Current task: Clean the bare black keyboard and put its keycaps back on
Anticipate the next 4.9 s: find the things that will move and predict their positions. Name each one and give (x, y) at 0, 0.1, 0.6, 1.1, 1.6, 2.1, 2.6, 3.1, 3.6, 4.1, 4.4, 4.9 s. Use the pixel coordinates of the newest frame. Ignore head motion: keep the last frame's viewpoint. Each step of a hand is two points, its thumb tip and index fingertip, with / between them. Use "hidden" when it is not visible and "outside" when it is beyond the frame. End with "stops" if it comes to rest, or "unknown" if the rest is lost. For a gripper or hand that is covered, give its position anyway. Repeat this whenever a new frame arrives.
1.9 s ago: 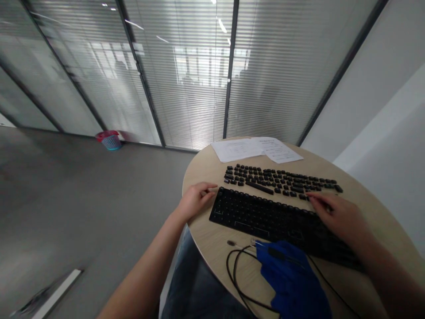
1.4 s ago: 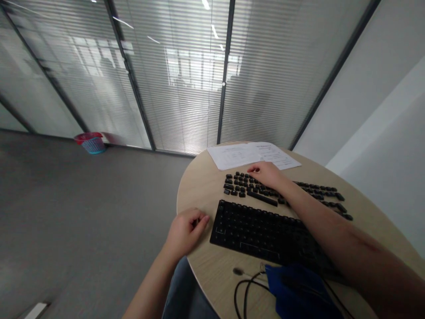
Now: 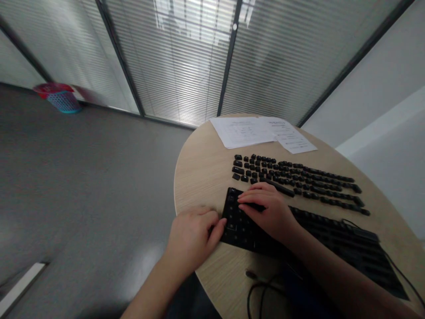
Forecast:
black keycap: (253, 156) (253, 156) (253, 156) (253, 156) (253, 156) (253, 156) (253, 156) (253, 156) (253, 156) (251, 200) (245, 200) (245, 200)
right hand: (242, 204)/(238, 203) (241, 205)/(239, 203) (241, 203)/(237, 203) (240, 204)/(237, 206) (239, 203)/(236, 206) (238, 202)/(235, 205) (241, 201)/(236, 203) (266, 158)/(262, 158) (254, 156)/(251, 156) (254, 201)/(253, 202) (247, 204)/(245, 204) (247, 205)/(243, 207)

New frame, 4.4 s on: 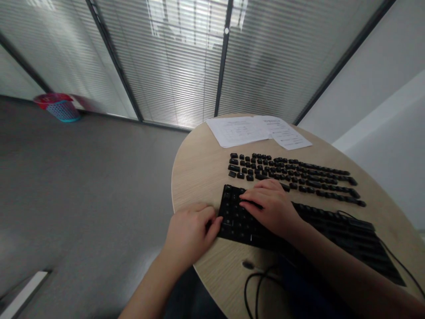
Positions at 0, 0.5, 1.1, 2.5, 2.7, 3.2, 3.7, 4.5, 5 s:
black keycap: (254, 155) (254, 155) (254, 155) (255, 150) (257, 157) (247, 199) stops
right hand: (243, 200)/(241, 200) (242, 201)/(240, 204) (242, 202)/(240, 204) (255, 149)/(253, 149) (259, 161)/(257, 159) (247, 202)/(249, 201) (250, 202)/(250, 201) (251, 202)/(248, 202) (252, 202)/(248, 204)

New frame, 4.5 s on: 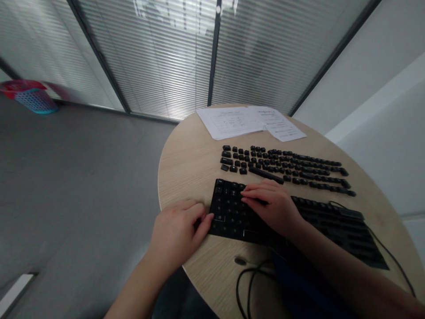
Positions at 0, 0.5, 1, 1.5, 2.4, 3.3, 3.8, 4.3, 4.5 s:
black keycap: (253, 148) (253, 148) (253, 148) (253, 148) (253, 148) (253, 148) (249, 143) (249, 143) (251, 138)
right hand: (244, 198)/(240, 198) (244, 197)/(240, 199) (243, 198)/(239, 200) (241, 197)/(240, 203) (259, 144)/(256, 143) (255, 142)/(254, 142) (253, 143)/(250, 144) (249, 144)/(249, 144) (252, 141)/(250, 140)

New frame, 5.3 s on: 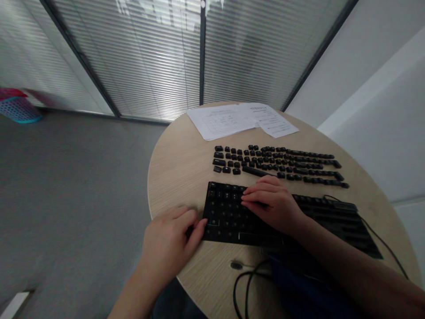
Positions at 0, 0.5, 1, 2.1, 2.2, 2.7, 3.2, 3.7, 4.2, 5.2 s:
black keycap: (251, 147) (251, 147) (251, 147) (251, 147) (251, 147) (251, 147) (249, 146) (269, 135) (252, 198) (249, 197)
right hand: (244, 202)/(242, 206) (244, 199)/(239, 203) (244, 199)/(242, 202) (242, 200)/(241, 203) (246, 196)/(244, 199) (263, 149)/(258, 151) (252, 147)/(249, 148) (271, 136)/(268, 135) (255, 200)/(252, 203) (251, 200)/(250, 204)

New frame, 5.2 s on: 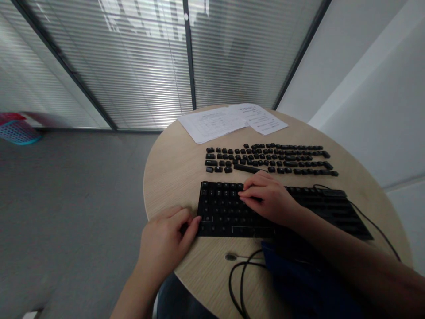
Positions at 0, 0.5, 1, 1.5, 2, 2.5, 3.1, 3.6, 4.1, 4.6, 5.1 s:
black keycap: (246, 145) (246, 145) (246, 145) (246, 145) (246, 145) (245, 137) (247, 192) stops
right hand: (241, 195)/(242, 200) (240, 197)/(239, 201) (240, 197)/(240, 202) (265, 174)/(259, 177) (251, 142)/(247, 144) (247, 140)/(245, 140) (246, 196)/(250, 199) (248, 195)/(248, 198) (249, 196)/(249, 199) (249, 196)/(250, 200) (249, 196)/(248, 197)

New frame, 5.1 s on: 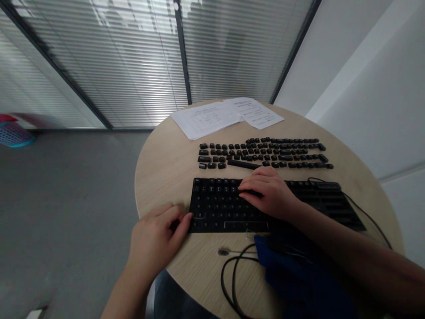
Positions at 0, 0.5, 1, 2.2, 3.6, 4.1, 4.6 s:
black keycap: (248, 142) (248, 142) (248, 142) (248, 142) (239, 136) (255, 188) (250, 192)
right hand: (242, 192)/(241, 192) (242, 193)/(242, 196) (242, 193)/(241, 196) (258, 136)/(255, 137) (244, 138)/(241, 138) (260, 194)/(256, 193) (248, 193)/(244, 191)

